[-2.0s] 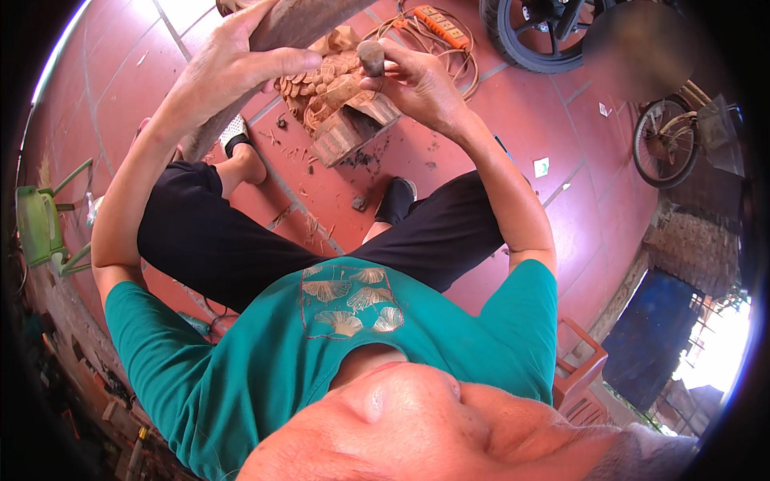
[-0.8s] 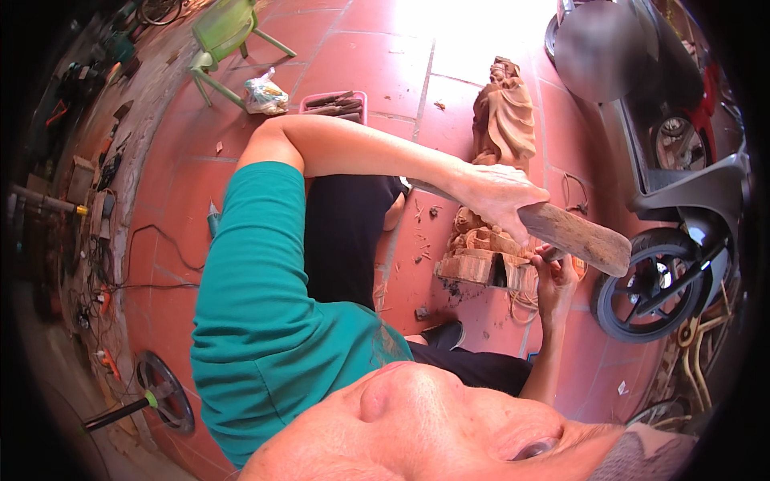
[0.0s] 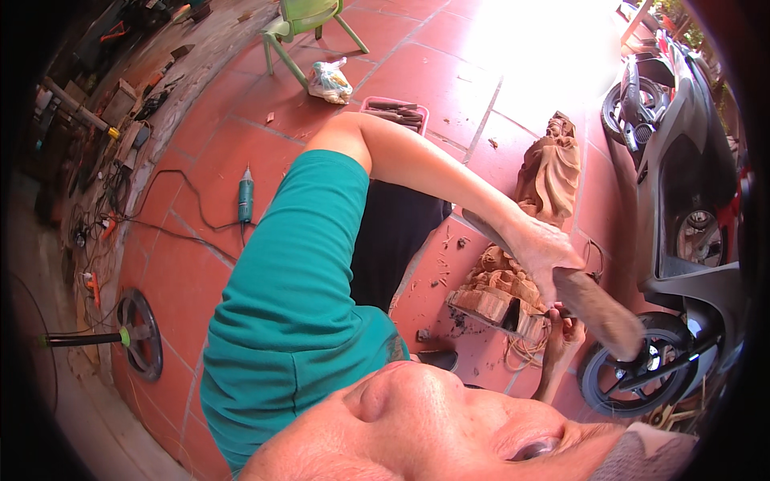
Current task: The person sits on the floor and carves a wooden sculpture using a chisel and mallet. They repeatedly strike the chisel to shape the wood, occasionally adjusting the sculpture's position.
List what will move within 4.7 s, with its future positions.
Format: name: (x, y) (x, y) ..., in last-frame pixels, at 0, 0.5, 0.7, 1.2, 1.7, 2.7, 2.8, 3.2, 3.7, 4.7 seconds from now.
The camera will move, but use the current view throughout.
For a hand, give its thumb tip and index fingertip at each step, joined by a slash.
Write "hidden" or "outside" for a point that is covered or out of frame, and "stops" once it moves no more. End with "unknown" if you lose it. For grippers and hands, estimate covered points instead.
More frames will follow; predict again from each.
long wooden mallet: (565, 279) (580, 272) (561, 278) (562, 280) (580, 280) (576, 257) (575, 257) (577, 264) (582, 267) (584, 249)
carving chisel: (558, 313) (561, 318) (560, 318) (560, 316) (566, 318) (580, 322) (577, 323) (575, 319) (574, 319) (572, 313)
left hand: (538, 307)/(556, 274) (557, 309)/(573, 271) (540, 309)/(557, 273) (538, 309)/(557, 274) (557, 313)/(570, 277) (561, 284)/(587, 250) (561, 288)/(581, 251) (560, 295)/(585, 259) (566, 303)/(592, 260) (577, 283)/(596, 243)
right hand: (552, 313)/(561, 304) (558, 315)/(565, 309) (557, 316)/(565, 307) (555, 316)/(565, 304) (562, 315)/(573, 306) (569, 318)/(579, 313) (570, 318)/(578, 313) (568, 315)/(577, 310) (565, 314)/(573, 310) (559, 309)/(572, 303)

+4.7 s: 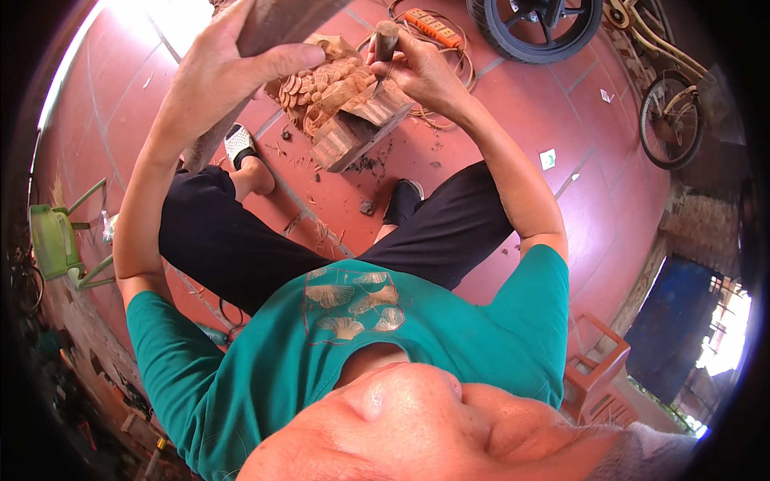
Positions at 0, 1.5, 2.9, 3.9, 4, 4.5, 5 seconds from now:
long wooden mallet: (265, 34) (298, 36) (305, 31) (300, 28) stops
carving chisel: (384, 51) (402, 42) (399, 43) (411, 36) (412, 36) (399, 43) (394, 45)
left hand: (301, 55)/(277, 7) (329, 69)/(317, 5) (331, 60)/(314, 13) (335, 52)/(318, 11) (330, 50)/(314, 12) (329, 50)/(306, 9) (328, 53)/(308, 7)
right hand: (369, 66)/(370, 47) (386, 49)/(387, 35) (383, 52)/(384, 38) (395, 40)/(400, 29) (396, 40)/(400, 30) (384, 50)/(387, 39) (380, 54)/(382, 40)

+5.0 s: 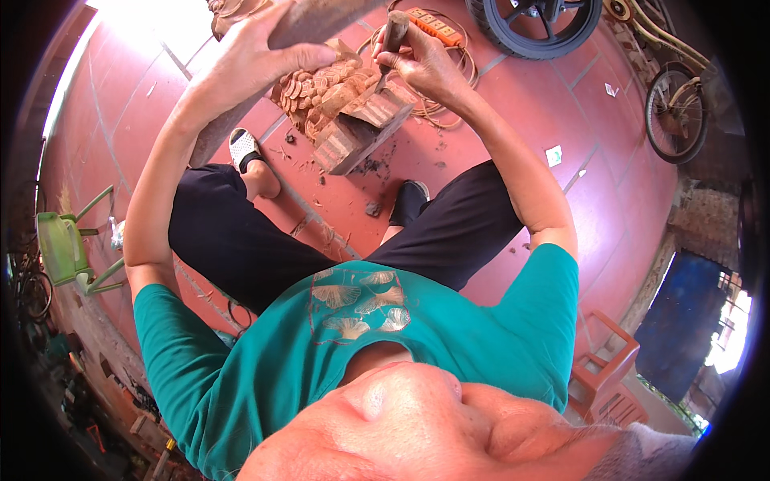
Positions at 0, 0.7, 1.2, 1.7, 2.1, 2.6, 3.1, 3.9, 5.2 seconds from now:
long wooden mallet: (292, 30) (282, 29) (295, 44) (314, 29) (280, 6) (254, 59) (267, 97) (293, 99) (266, 88)
carving chisel: (391, 46) (398, 41) (386, 49) (371, 41) (349, 48) (336, 37) (355, 57) stops
left hand: (322, 57)/(302, 12) (313, 52)/(287, 13) (322, 67)/(306, 15) (320, 67)/(309, 34) (293, 30)/(284, 17) (273, 70)/(278, 58) (286, 126)/(279, 96) (318, 133)/(291, 103) (297, 104)/(280, 73)
right hand: (377, 56)/(379, 42) (383, 48)/(386, 37) (373, 60)/(376, 43) (362, 59)/(369, 44) (344, 69)/(352, 49) (332, 61)/(332, 36) (348, 78)/(350, 59) (350, 80)/(348, 63) (341, 85)/(345, 67)

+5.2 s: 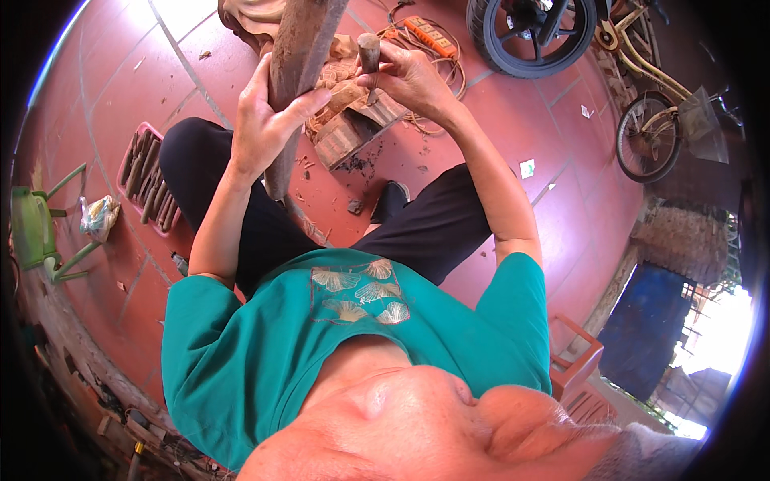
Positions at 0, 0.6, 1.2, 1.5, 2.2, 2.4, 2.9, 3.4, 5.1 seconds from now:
long wooden mallet: (292, 70) (278, 77) (301, 84) (318, 90) (314, 83) (313, 83) (316, 79) (315, 80) (268, 94)
carving chisel: (369, 60) (362, 62) (362, 63) (379, 57) (376, 56) (381, 54) (403, 43) (394, 49) (382, 61)
left hand: (324, 92)/(307, 58) (312, 105)/(288, 72) (325, 116)/(301, 78) (337, 123)/(309, 85) (332, 115)/(310, 82) (332, 113)/(310, 80) (331, 112)/(310, 83) (345, 113)/(317, 78) (298, 110)/(282, 79)
right hand: (356, 81)/(362, 64) (355, 83)/(355, 61) (352, 84)/(358, 63) (364, 71)/(367, 56) (366, 71)/(370, 56) (366, 71)/(372, 56) (380, 56)/(396, 44) (374, 63)/(387, 49) (361, 79)/(369, 61)

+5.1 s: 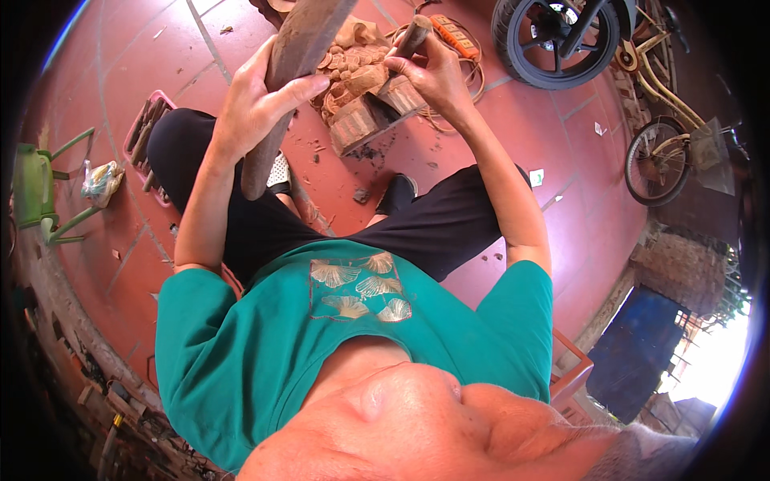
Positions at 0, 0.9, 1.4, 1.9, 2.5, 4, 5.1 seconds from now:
long wooden mallet: (292, 60) (319, 22) (318, 4) outside (329, 2) (336, 18) (289, 7)
left hand: (322, 78)/(308, 48) (358, 51)/outside (350, 23)/outside (366, 26)/outside (360, 23)/outside (347, 53)/outside (316, 29)/outside
right hand: (384, 61)/(393, 45) (372, 59)/(388, 47) (388, 46)/(402, 35) (384, 55)/(395, 45) (383, 56)/(392, 45) (386, 48)/(398, 40) (377, 47)/(393, 43)

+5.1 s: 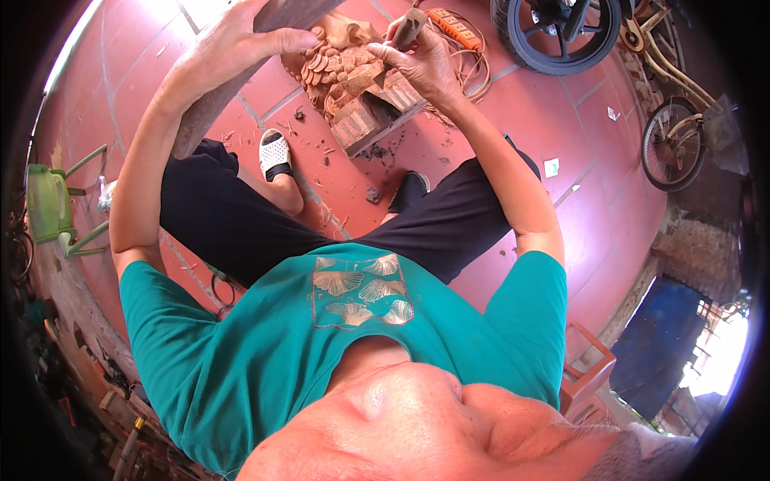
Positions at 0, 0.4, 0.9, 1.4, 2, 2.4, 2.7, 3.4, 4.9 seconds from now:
long wooden mallet: (277, 19) (273, 21) (274, 24) (269, 24) (268, 24) (264, 25) (271, 25) (262, 30) (200, 103)
carving chisel: (402, 40) (422, 29) (417, 41) (411, 40) (413, 42) (414, 40) (418, 37) (424, 24) (363, 53)
left hand: (303, 38)/outside (302, 43)/(284, 4) (300, 45)/(285, 4) (300, 43)/outside (297, 44)/outside (295, 45)/outside (300, 48)/(280, 1) (291, 50)/(276, 5) (263, 18)/outside
right hand: (374, 50)/(389, 44) (400, 33)/(414, 34) (391, 45)/(404, 45) (382, 45)/(392, 45) (387, 43)/(396, 45) (386, 46)/(397, 49) (395, 37)/(404, 38) (394, 32)/(406, 35) (345, 70)/(353, 61)

